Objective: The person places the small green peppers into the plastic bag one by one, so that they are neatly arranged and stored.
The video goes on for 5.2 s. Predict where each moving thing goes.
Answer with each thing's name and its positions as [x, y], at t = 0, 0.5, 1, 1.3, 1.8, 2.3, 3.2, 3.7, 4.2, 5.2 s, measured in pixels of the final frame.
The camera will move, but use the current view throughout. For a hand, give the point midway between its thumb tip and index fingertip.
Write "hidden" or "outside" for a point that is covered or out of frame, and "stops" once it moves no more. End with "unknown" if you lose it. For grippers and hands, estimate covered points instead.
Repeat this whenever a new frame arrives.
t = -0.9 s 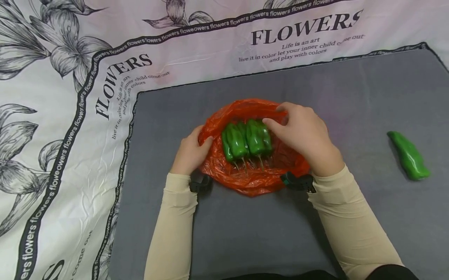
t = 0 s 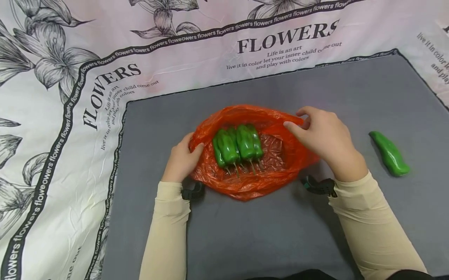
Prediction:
small green pepper: [390, 154] [390, 154] [390, 154] [390, 154] [390, 154] [390, 154] [385, 152] [380, 154] [372, 154] [346, 139]
right hand: [292, 119] [311, 120] [333, 128] [350, 131] [374, 139] [393, 139] [387, 144] [385, 143] [379, 142] [353, 126]

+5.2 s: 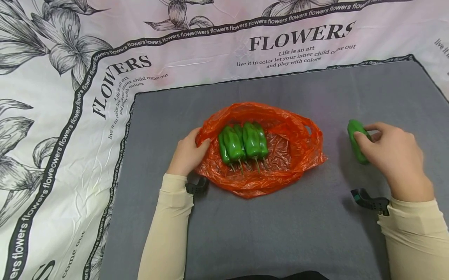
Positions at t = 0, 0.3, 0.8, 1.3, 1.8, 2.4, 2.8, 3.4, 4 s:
small green pepper: [359, 142] [349, 138] [334, 131] [308, 123] [283, 124] [258, 133] [246, 140] stops
right hand: [365, 130] [352, 126] [335, 118] [309, 109] [283, 111] [259, 122] [245, 129] stops

